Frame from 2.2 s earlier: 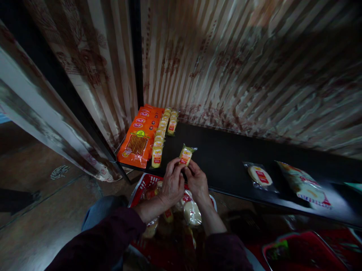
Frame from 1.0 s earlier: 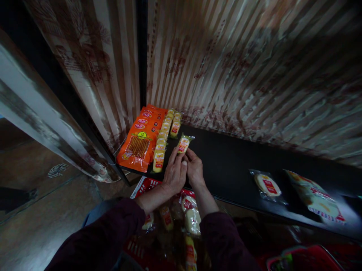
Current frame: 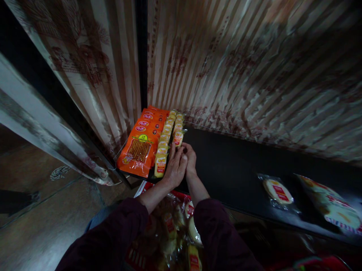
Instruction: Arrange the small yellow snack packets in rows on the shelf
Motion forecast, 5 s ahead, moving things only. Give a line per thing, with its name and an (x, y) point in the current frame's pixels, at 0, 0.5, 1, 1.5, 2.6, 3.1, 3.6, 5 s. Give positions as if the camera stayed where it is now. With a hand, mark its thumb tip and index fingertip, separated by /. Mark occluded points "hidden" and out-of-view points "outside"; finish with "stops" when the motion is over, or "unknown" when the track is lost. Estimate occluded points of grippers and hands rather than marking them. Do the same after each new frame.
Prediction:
left hand: (185, 156)/(184, 146) (182, 151)/(183, 145) (181, 150)/(184, 144) (181, 150)/(184, 144) (181, 149)/(183, 142) (183, 151)/(182, 142) (187, 164)/(188, 158) (169, 219)/(173, 214)
right hand: (180, 149)/(179, 145) (180, 148)/(179, 146) (180, 147)/(179, 144) (179, 145)/(180, 140) (176, 142)/(180, 134) (178, 145)/(182, 136) (185, 162)/(180, 153) (172, 227)/(167, 215)

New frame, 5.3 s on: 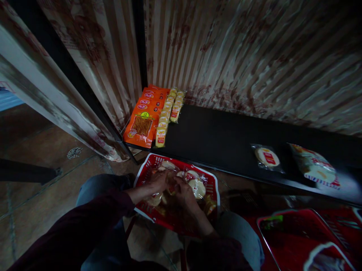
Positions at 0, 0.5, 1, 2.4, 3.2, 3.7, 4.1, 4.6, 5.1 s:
small yellow snack packet with red label: (171, 183) (170, 186) (169, 184) (187, 172) (187, 172) (184, 165) (183, 163) (185, 163) (191, 163)
left hand: (164, 184)/(169, 177) (164, 180)/(170, 179) (167, 170)/(174, 169) (178, 170)/(179, 164) (188, 177)/(187, 170) (181, 164)/(185, 165) unknown
right hand: (173, 187)/(170, 178) (178, 186)/(171, 180) (175, 180)/(171, 178) (187, 178)/(184, 168) (185, 179)/(188, 163) (186, 179)/(191, 164) (188, 179)/(188, 167) (187, 178)/(189, 169) (193, 176)/(194, 171)

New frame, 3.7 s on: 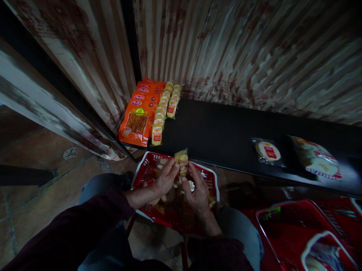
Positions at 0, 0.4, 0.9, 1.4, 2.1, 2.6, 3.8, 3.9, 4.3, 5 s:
small yellow snack packet with red label: (182, 163) (181, 162) (183, 161) (189, 161) (196, 160) (197, 159) (192, 144) (190, 143) (186, 136) (178, 124)
right hand: (185, 178)/(189, 162) (186, 177)/(186, 165) (186, 177)/(187, 168) (192, 174)/(193, 169) (197, 175)/(196, 167) (193, 173)/(193, 164) (190, 157)/(190, 150) (189, 156)/(189, 149) (184, 148)/(184, 141) (178, 134)/(178, 129)

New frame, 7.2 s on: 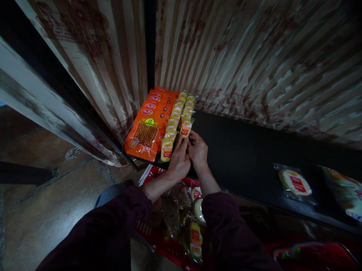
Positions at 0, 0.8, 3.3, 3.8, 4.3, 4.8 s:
left hand: (185, 155)/(190, 137) (191, 148)/(188, 136) unknown

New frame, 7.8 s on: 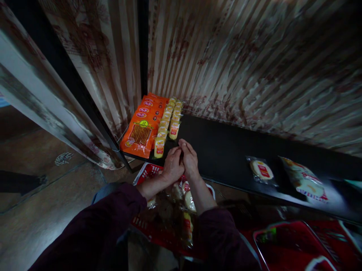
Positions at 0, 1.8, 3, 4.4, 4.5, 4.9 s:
small yellow snack packet with red label: hidden (170, 184) (173, 192) (175, 189) (175, 188) (179, 191)
right hand: (183, 143)/(181, 140) (169, 187)/(170, 179) (179, 191)/(182, 187) (175, 196)/(178, 197) (175, 196)/(179, 197) (181, 198)/(183, 199)

